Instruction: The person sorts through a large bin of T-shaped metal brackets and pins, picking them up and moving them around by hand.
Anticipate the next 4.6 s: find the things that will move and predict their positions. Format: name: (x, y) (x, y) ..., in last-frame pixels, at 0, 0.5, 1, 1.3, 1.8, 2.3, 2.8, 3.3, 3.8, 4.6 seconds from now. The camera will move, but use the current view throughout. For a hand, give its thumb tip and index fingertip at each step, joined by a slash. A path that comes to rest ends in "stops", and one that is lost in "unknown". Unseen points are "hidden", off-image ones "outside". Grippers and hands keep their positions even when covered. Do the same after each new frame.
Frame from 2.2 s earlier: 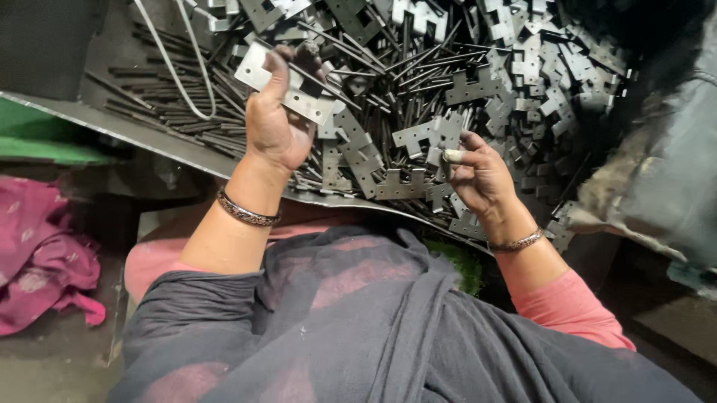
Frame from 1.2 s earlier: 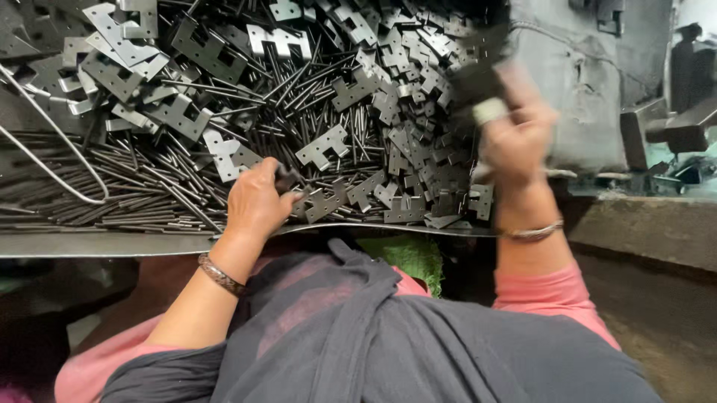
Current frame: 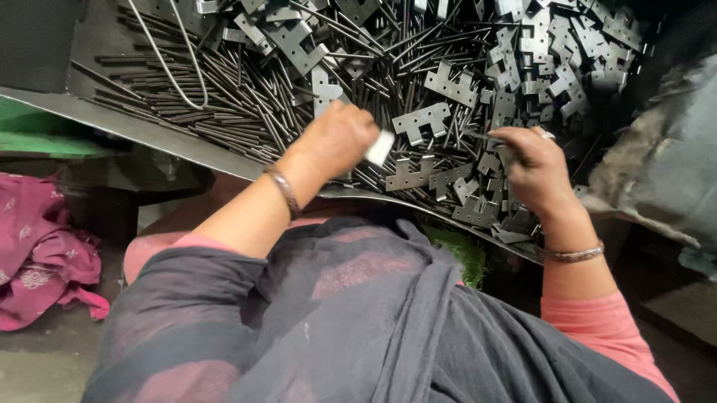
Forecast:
notched steel hinge plate: (378, 146) (376, 163) (346, 133) (320, 124) (368, 140) (425, 138) (686, 117) hidden hidden hidden
notched steel hinge plate: (488, 139) (518, 111) (487, 135) (456, 129) (380, 150) (419, 149) (673, 122) hidden hidden hidden
steel hinge pin: hidden hidden hidden (324, 94) (345, 97) (410, 145) hidden hidden hidden hidden
notched steel hinge plate: hidden hidden hidden hidden hidden hidden (347, 198) (178, 87) (360, 156) (368, 136)
notched steel hinge plate: (451, 86) (451, 86) (451, 86) (451, 86) (451, 86) (451, 86) (451, 86) (451, 86) (452, 81) (377, 155)
left hand: (354, 144)/(359, 139) (369, 154)/(372, 154) (338, 135)/(343, 125) (346, 134)/(345, 116) (389, 137)/(382, 114) (292, 176)/(289, 164) (341, 199)/(357, 191) (128, 29)/(154, 30) (364, 160)/(364, 164) (363, 112)/(400, 130)
right hand: (506, 146)/(495, 133) (516, 134)/(533, 108) (491, 143)/(496, 117) (464, 144)/(470, 113) (408, 185)/(373, 140) (442, 148)/(429, 113) (696, 137)/outside (466, 108)/(472, 64) (463, 92)/(461, 71) (398, 185)/(379, 130)

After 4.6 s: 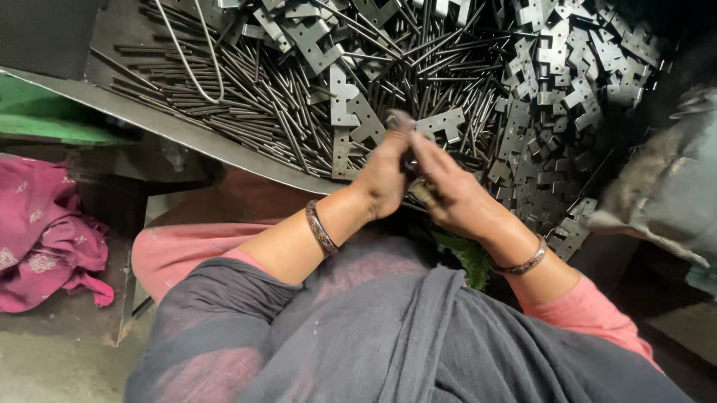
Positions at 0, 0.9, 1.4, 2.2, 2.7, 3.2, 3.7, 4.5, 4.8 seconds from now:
notched steel hinge plate: hidden (373, 68) (383, 21) (372, 112) (618, 132) outside hidden hidden hidden
notched steel hinge plate: (441, 124) (441, 124) (465, 156) (470, 109) (635, 140) outside hidden hidden hidden
notched steel hinge plate: hidden hidden hidden hidden hidden (398, 123) (353, 67) (401, 74) (393, 138)
notched steel hinge plate: hidden hidden hidden hidden hidden hidden (529, 131) (514, 156) (472, 130)
left hand: (402, 117)/(435, 137) (381, 81)/(368, 81) (382, 30)/(386, 20) (382, 82)/(396, 77) (401, 118)/(406, 74) (400, 132)/(403, 119) (372, 83)/(370, 11) (399, 83)/(407, 79) (403, 125)/(416, 113)
right hand: (429, 191)/(414, 135) (501, 145)/(506, 109) (465, 166)/(456, 151) (471, 142)/(476, 103) (639, 161)/(638, 133) outside (518, 146)/(532, 140) (531, 140)/(526, 131) (472, 145)/(487, 102)

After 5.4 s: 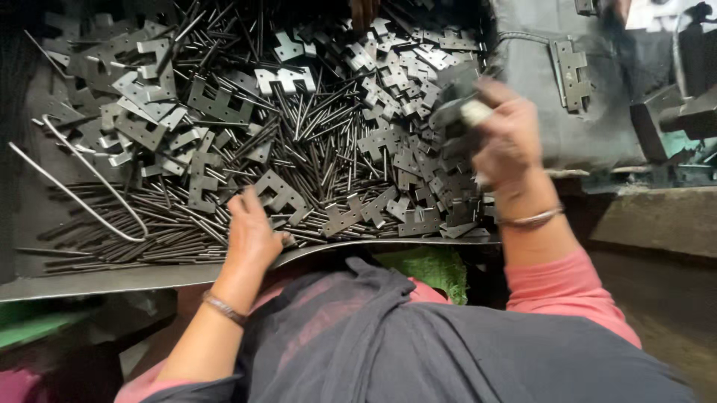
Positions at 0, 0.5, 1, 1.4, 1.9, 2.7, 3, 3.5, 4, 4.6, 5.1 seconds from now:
notched steel hinge plate: (459, 98) (583, 59) hidden hidden hidden hidden hidden hidden hidden hidden hidden
notched steel hinge plate: (454, 112) (579, 64) hidden hidden hidden hidden hidden hidden hidden hidden hidden
notched steel hinge plate: hidden hidden (282, 199) (285, 211) (58, 302) (313, 207) (376, 145) (610, 93) hidden hidden hidden
notched steel hinge plate: hidden hidden hidden hidden (340, 126) (326, 207) (383, 155) (602, 96) hidden hidden hidden
notched steel hinge plate: (281, 196) (281, 196) (281, 196) (281, 196) (281, 196) hidden hidden (327, 184) (150, 201) (291, 211) (163, 210)
left hand: (287, 229)/(243, 180) (279, 220)/(249, 182) (296, 215)/(266, 177) (278, 215)/(281, 208) (117, 297)/(41, 228) (284, 177)/(310, 174) (348, 202)/(332, 159) (315, 192)/(329, 176) (124, 178)/(167, 153) (279, 212)/(280, 215) (172, 189)/(177, 187)
right hand: (474, 115)/(465, 92) (570, 96)/(581, 70) (384, 163)/(389, 141) (434, 106)/(446, 54) (357, 126)/(335, 115) (348, 210)/(326, 177) (407, 167)/(400, 130) (528, 121)/(523, 97) (444, 159)/(450, 145) (419, 183)/(431, 161) (407, 180)/(414, 162)

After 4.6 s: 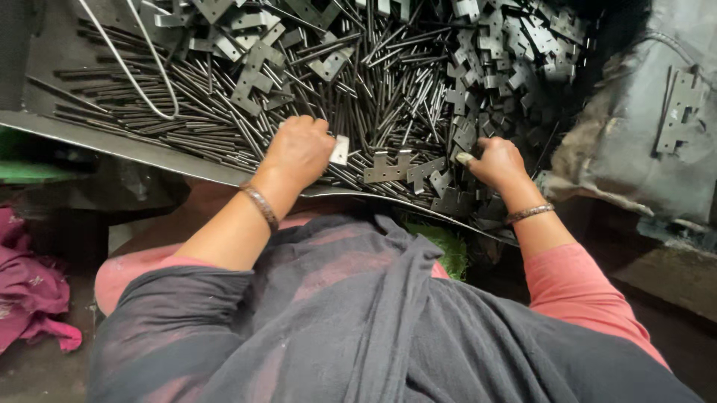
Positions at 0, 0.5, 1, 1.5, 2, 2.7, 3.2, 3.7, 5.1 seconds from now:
notched steel hinge plate: (334, 148) (220, 100) (251, 127) (353, 107) outside hidden hidden hidden hidden
notched steel hinge plate: hidden (465, 139) (479, 95) (374, 116) outside hidden hidden hidden hidden
notched steel hinge plate: (255, 78) hidden hidden hidden (269, 76) (246, 73) (341, 73) (301, 87) outside
notched steel hinge plate: hidden hidden hidden hidden hidden (433, 129) (470, 148) (477, 106) outside
left hand: (320, 145)/(319, 148) (232, 79)/(237, 79) (275, 125)/(294, 94) (365, 109)/(363, 92) (277, 98)/(251, 87) (226, 30)/(248, 4) (345, 99)/(344, 82) (341, 80)/(344, 73) (301, 108)/(286, 71)
right hand: (462, 162)/(481, 143) (456, 154)/(470, 138) (479, 98)/(480, 57) (386, 142)/(372, 98) outside (458, 149)/(441, 129) (471, 153)/(460, 132) (487, 98)/(492, 76) outside

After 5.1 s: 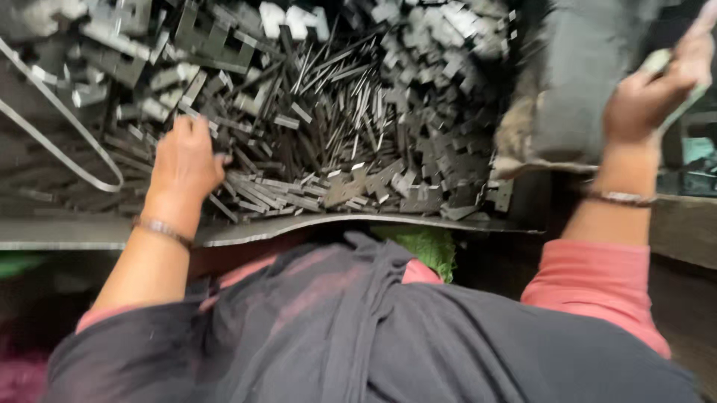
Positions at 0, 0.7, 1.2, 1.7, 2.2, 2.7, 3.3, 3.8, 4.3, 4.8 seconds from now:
notched steel hinge plate: hidden hidden (225, 162) (110, 195) (148, 208) (256, 184) (241, 177) (335, 145) (422, 107) (595, 19)
notched steel hinge plate: hidden hidden (410, 117) (329, 116) (366, 122) (306, 169) (259, 191) (334, 158) (419, 121) hidden
notched steel hinge plate: hidden hidden hidden hidden hidden hidden hidden hidden (176, 91) (267, 149)
left hand: (230, 162)/(204, 132) (207, 145)/(201, 137) (177, 139)/(197, 138) (39, 170)/(84, 136) (124, 184)/(140, 162) (256, 160)/(264, 147) (246, 167)/(252, 146) (150, 117)/(107, 52) (154, 111)/(145, 90) (253, 165)/(247, 146)
right hand: (641, 60)/(679, 19) (380, 121)/(377, 103) (418, 122)/(416, 75) (350, 124)/(329, 101) (368, 133)/(369, 113) (309, 180)/(303, 159) (282, 194)/(248, 158) (356, 158)/(344, 126) (447, 127)/(434, 100) (560, 53)/(568, 25)

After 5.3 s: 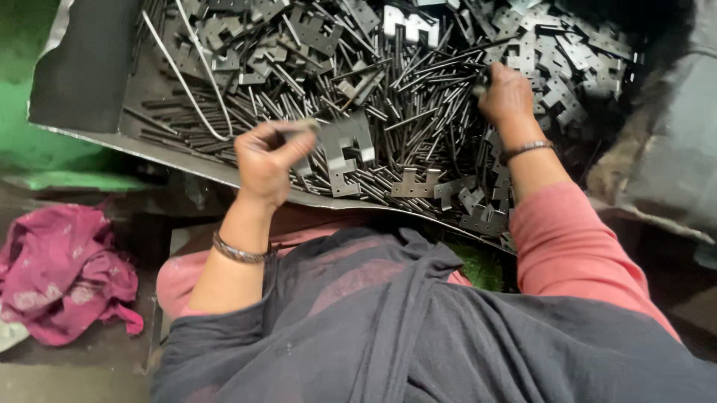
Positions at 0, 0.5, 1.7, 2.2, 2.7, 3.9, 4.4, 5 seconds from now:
notched steel hinge plate: (342, 140) (336, 80) (546, 88) (712, 90) hidden hidden hidden hidden
notched steel hinge plate: (484, 84) (485, 161) (541, 106) (695, 97) hidden hidden hidden hidden
notched steel hinge plate: hidden hidden (360, 91) (391, 101) (341, 125) (321, 85) (397, 154) (713, 94)
notched steel hinge plate: (416, 186) (416, 186) (416, 186) (416, 186) (420, 186) (528, 133) (405, 165) (701, 103)
notched steel hinge plate: (341, 179) (341, 179) (341, 179) (341, 179) (341, 179) (341, 179) (341, 179) (364, 163)
left hand: (310, 136)/(303, 123) (337, 106)/(334, 86) (345, 111)/(362, 85) (372, 111)/(379, 103) (339, 145)/(353, 129) (342, 83)/(348, 85) (402, 159)/(402, 146) (357, 171)/(359, 138)
right hand: (475, 92)/(491, 73) (491, 146)/(494, 132) (560, 135)/(567, 99) (662, 131)/(686, 102) (453, 196)/(436, 159) (529, 132)/(533, 104) (427, 181)/(423, 142) (686, 132)/(704, 92)

